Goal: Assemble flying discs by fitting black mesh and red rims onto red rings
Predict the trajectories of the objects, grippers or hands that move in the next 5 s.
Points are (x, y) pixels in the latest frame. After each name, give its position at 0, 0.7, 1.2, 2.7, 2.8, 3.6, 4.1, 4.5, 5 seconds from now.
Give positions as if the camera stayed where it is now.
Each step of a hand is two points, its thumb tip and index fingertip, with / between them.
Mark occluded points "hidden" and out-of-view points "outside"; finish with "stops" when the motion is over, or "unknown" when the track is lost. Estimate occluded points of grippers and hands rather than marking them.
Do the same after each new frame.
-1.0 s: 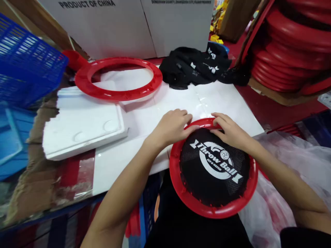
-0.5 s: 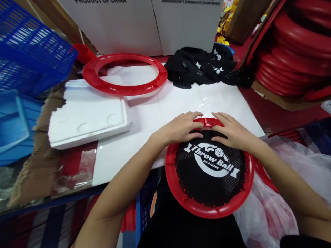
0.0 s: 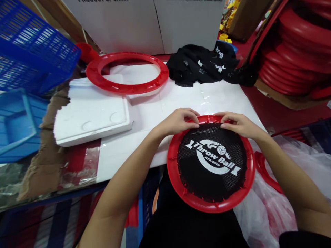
red ring with black printed mesh: (211, 163) (209, 161) (206, 160) (204, 159) (201, 147) (202, 137) (204, 135) (205, 138) (215, 132)
red ribbed rim: hidden hidden hidden hidden hidden hidden (201, 137) (316, 45) (207, 132)
left hand: (200, 126)/(199, 126) (198, 120)/(198, 122) (206, 122)/(205, 124) (204, 130)/(209, 116) (203, 125)/(207, 111) unknown
right hand: (221, 125)/(222, 127) (218, 121)/(219, 125) (209, 119)/(209, 122) (216, 110)/(213, 113) (227, 102)/(223, 102) outside (216, 172)/(209, 159) outside (241, 163)/(228, 146)

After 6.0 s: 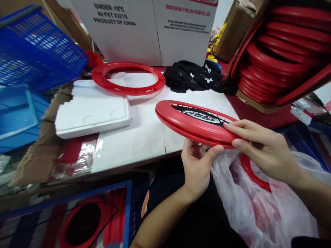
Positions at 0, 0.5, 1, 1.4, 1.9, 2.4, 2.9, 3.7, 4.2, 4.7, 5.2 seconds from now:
red ring with black printed mesh: (199, 125) (200, 126) (192, 133) (190, 130) (190, 137) (190, 139) (188, 135) (185, 137) (190, 152) (188, 154) (188, 162)
red ribbed rim: (199, 123) (201, 123) (192, 135) (190, 134) (189, 139) (189, 141) (186, 136) (184, 138) (190, 154) (188, 155) (189, 167)
left hand: (223, 145)/(207, 134) (221, 151)/(207, 138) (190, 158)/(190, 160) (186, 158)/(187, 161) (182, 164)/(177, 161) (179, 165)/(174, 163) (178, 160)/(169, 153) (185, 171)/(179, 160) (164, 164)/(160, 169) (154, 169)/(150, 180) (171, 177)/(159, 167)
right hand: (232, 142)/(223, 125) (234, 154)/(223, 133) (205, 168)/(192, 164) (201, 170)/(189, 164) (220, 154)/(218, 149) (220, 153)/(218, 151) (216, 153)/(214, 152) (217, 150)/(215, 146) (221, 154)/(219, 151) unknown

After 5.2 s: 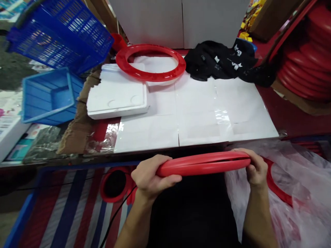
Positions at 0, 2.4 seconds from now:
red ring with black printed mesh: (203, 164) (214, 68)
red ribbed rim: (203, 166) (214, 63)
left hand: (182, 176)/(171, 160) outside/(211, 14)
right hand: (248, 164)/(235, 149) outside

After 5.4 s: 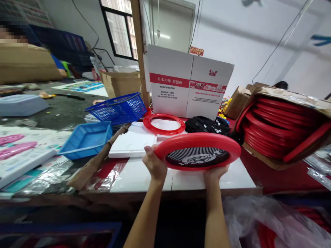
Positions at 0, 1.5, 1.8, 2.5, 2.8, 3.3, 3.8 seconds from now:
red ring with black printed mesh: (197, 152) (209, 199) (207, 200) (158, 218) (152, 217) (156, 218) (148, 219)
red ribbed rim: (197, 151) (209, 199) (207, 200) (158, 220) (151, 219) (156, 221) (147, 222)
left hand: (144, 147)/(161, 151) (154, 154)/(171, 167) (164, 150)/(167, 160) (148, 237)/(163, 205) (141, 234)/(155, 205) (153, 232)/(160, 211) (137, 238)/(141, 208)

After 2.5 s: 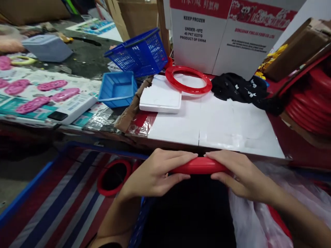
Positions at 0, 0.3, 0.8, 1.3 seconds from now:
red ring with black printed mesh: (197, 166) (192, 165) (192, 165) (185, 164)
red ribbed rim: (197, 167) (192, 166) (192, 167) (185, 166)
left hand: (188, 177)/(202, 158) (183, 174)/(195, 156) (191, 174)/(196, 161) (177, 174)/(178, 155)
right hand: (213, 174)/(204, 157) (208, 170)/(201, 155) (198, 173)/(194, 162) (199, 172)/(194, 154)

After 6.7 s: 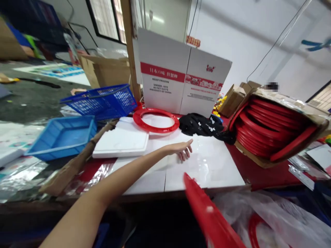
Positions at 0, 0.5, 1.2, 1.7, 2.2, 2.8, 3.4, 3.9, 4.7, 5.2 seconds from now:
glossy red ring: hidden (179, 176) (179, 168) (180, 168) (180, 168) (180, 167) (180, 167) (182, 169) (180, 164) (181, 167)
black printed mesh: hidden (206, 125) (203, 127) (183, 155) (186, 162) (182, 170) (180, 165) (183, 169) (180, 164) (180, 164)
left hand: (194, 137)/(191, 151) (176, 146)/(180, 145) (185, 142)/(184, 125) (186, 148)/(187, 143) (183, 145)/(184, 144) unknown

